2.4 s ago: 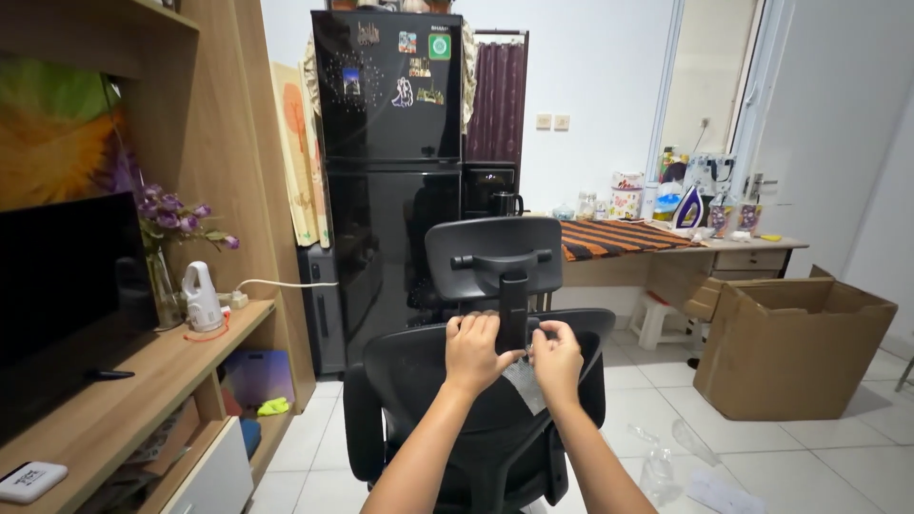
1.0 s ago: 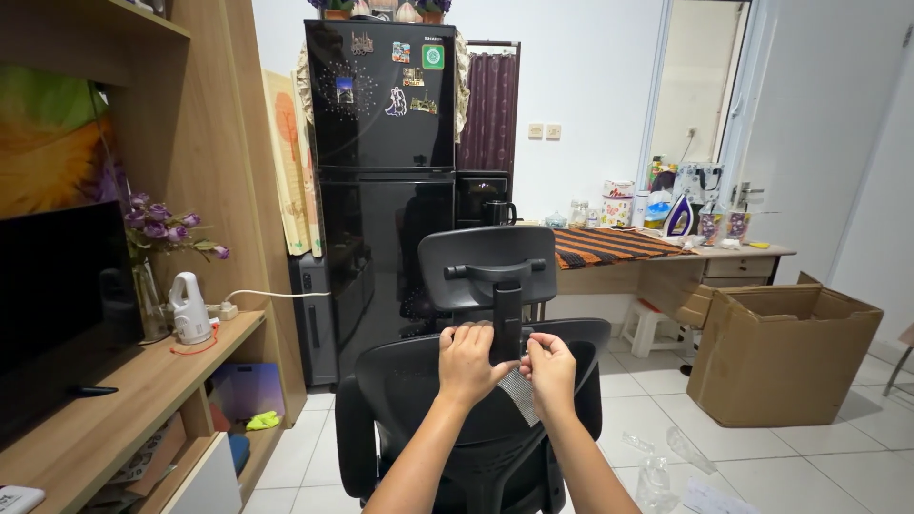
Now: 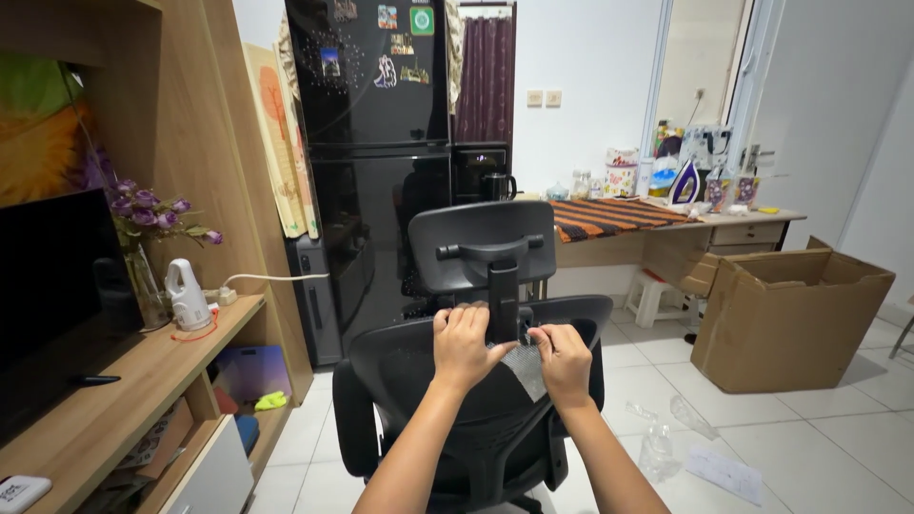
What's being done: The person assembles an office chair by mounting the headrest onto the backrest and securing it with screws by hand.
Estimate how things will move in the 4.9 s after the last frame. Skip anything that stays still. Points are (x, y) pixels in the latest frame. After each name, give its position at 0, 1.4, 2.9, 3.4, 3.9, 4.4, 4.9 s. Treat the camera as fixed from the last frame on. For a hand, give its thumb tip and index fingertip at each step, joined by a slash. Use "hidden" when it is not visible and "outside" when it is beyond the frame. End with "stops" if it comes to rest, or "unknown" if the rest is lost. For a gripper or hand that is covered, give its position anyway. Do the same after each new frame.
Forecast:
black mesh office chair with headrest: (474, 378) (488, 395) (486, 390) (485, 389) (484, 390) (483, 394) (476, 399)
small metal hex key: (527, 336) (552, 350) hidden (549, 348) (546, 347) stops
left hand: (513, 346)/(488, 307) (529, 360)/(503, 318) (530, 362)/(504, 322) (530, 364)/(504, 324) (530, 359)/(503, 320) stops
right hand: (533, 329)/(541, 328) (555, 332)/(554, 352) (549, 335)/(555, 356) (544, 350)/(560, 355) (549, 345)/(552, 350) (545, 337)/(554, 356) (539, 351)/(549, 338)

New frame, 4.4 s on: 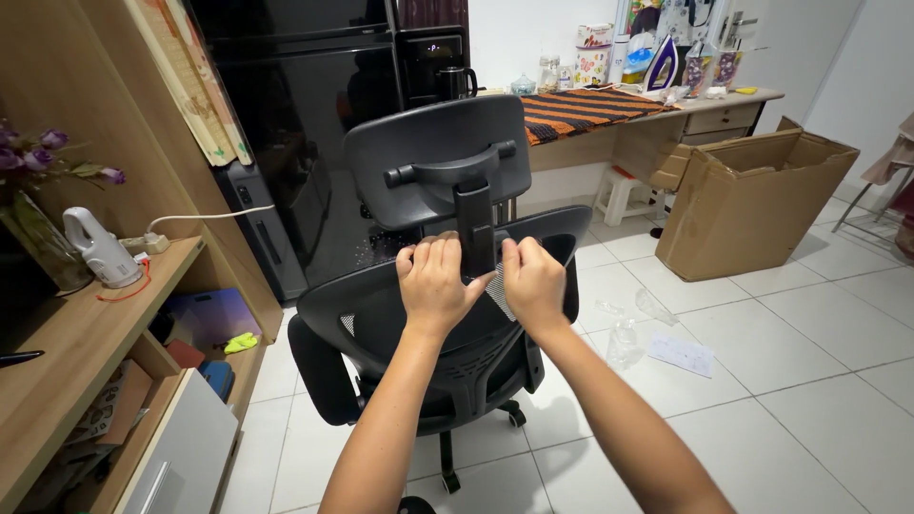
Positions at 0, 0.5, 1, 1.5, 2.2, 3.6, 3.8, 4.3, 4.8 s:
black mesh office chair with headrest: (446, 317) (439, 324) (441, 298) stops
left hand: (490, 274)/(456, 237) (484, 274)/(449, 235) (485, 261)/(450, 225) (484, 263)/(445, 227) (480, 264)/(444, 228) (477, 262)/(442, 225) (477, 258)/(441, 223) (478, 260)/(444, 226) (484, 262)/(447, 227)
right hand: (504, 245)/(515, 263) (499, 262)/(508, 246) (499, 234)/(496, 261) (487, 259)/(501, 238) (492, 228)/(498, 249) (485, 241)/(506, 250) (489, 233)/(487, 257) (485, 238)/(495, 240) (500, 258)/(498, 239)

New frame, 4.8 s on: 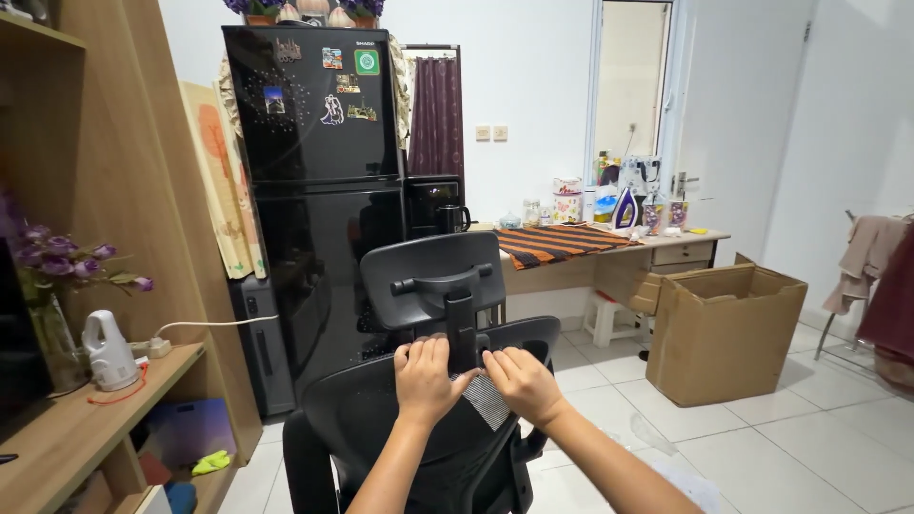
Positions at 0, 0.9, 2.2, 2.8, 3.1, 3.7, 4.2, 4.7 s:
black mesh office chair with headrest: (436, 405) (453, 421) stops
small metal hex key: hidden hidden (527, 373) (490, 384) (493, 379) hidden hidden (489, 383)
left hand: (476, 373)/(445, 340) (488, 393)/(463, 351) (492, 393)/(454, 354) (487, 389)/(447, 358) stops
right hand: (489, 370)/(487, 352) (499, 376)/(512, 380) (521, 371)/(519, 364) (490, 384)/(494, 377) stops

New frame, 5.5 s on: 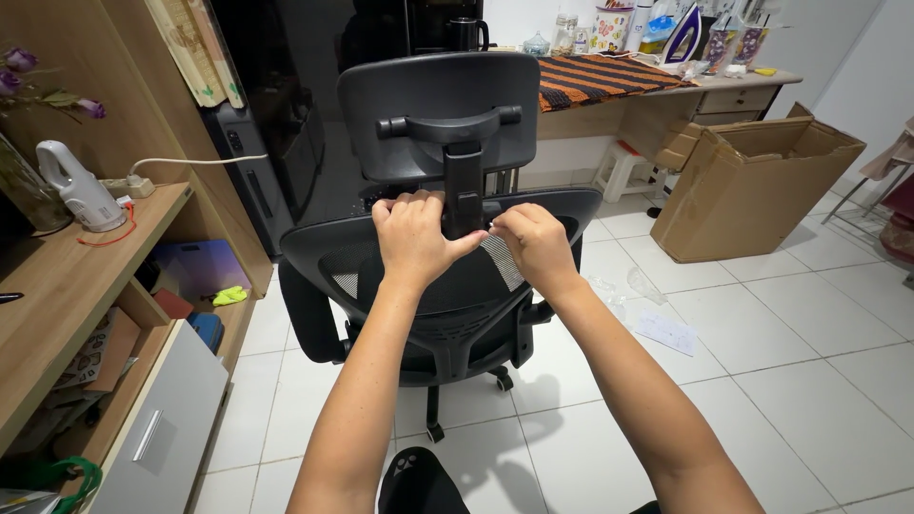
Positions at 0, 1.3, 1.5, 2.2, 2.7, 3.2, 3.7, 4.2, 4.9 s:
right hand: (494, 227)/(498, 222) (493, 225)/(500, 224) (495, 228)/(508, 234) (490, 230)/(478, 241) (492, 238)/(485, 243) (511, 245)/(510, 230) (512, 228)/(500, 218) (501, 220)/(500, 211) (498, 214)/(490, 202)

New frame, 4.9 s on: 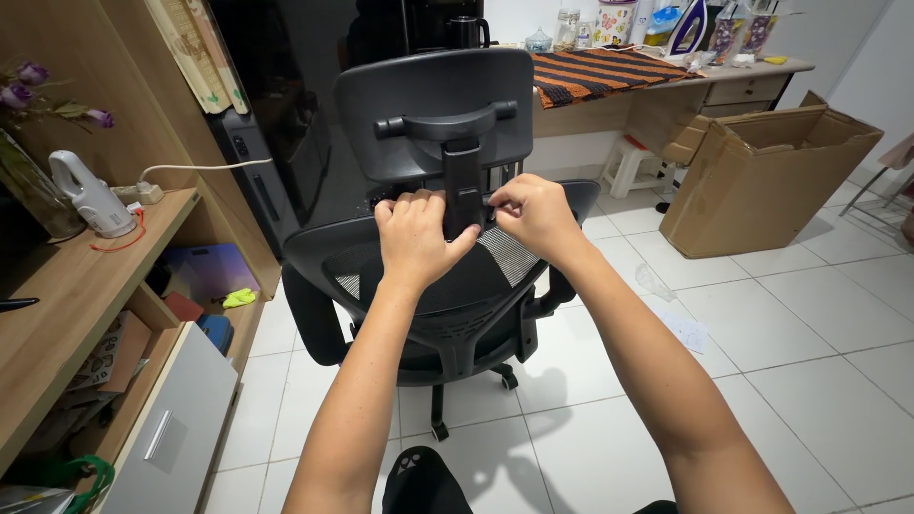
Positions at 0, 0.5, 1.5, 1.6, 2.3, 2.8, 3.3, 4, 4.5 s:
black mesh office chair with headrest: (443, 271) (440, 273) (431, 277) (430, 276) (431, 270) (431, 266) (432, 266) (451, 291) (460, 294)
small metal hex key: (494, 213) (489, 215) (478, 219) (475, 220) (471, 211) (473, 205) (478, 206) (497, 241) (483, 248)
left hand: (474, 231)/(442, 202) (474, 233)/(442, 206) (463, 245)/(427, 201) (462, 244)/(426, 201) (466, 235)/(427, 195) (442, 225)/(410, 184) (454, 227)/(418, 192) (464, 248)/(444, 204) (463, 249)/(443, 210)
right hand: (499, 212)/(491, 199) (490, 218)/(496, 200) (482, 214)/(498, 201) (481, 213)/(502, 202) (474, 214)/(475, 234) (475, 213)/(481, 232) (478, 214)/(471, 230) (495, 245)/(497, 247) (492, 259)/(490, 246)

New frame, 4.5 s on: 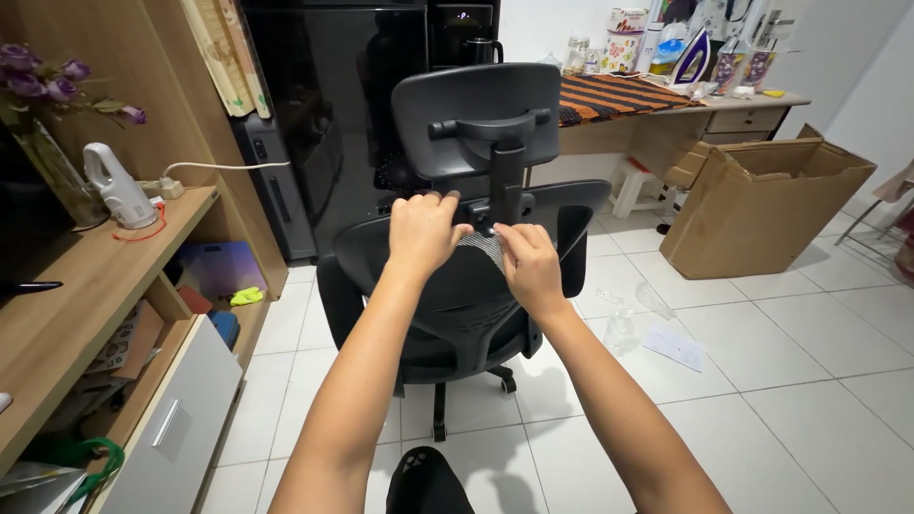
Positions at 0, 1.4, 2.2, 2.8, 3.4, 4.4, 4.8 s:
black mesh office chair with headrest: (468, 276) (465, 259) (466, 255) stops
left hand: (472, 231)/(453, 193) (490, 223)/(464, 196) (488, 223)/(464, 196) (491, 223)/(464, 199) (482, 219)/(465, 195) stops

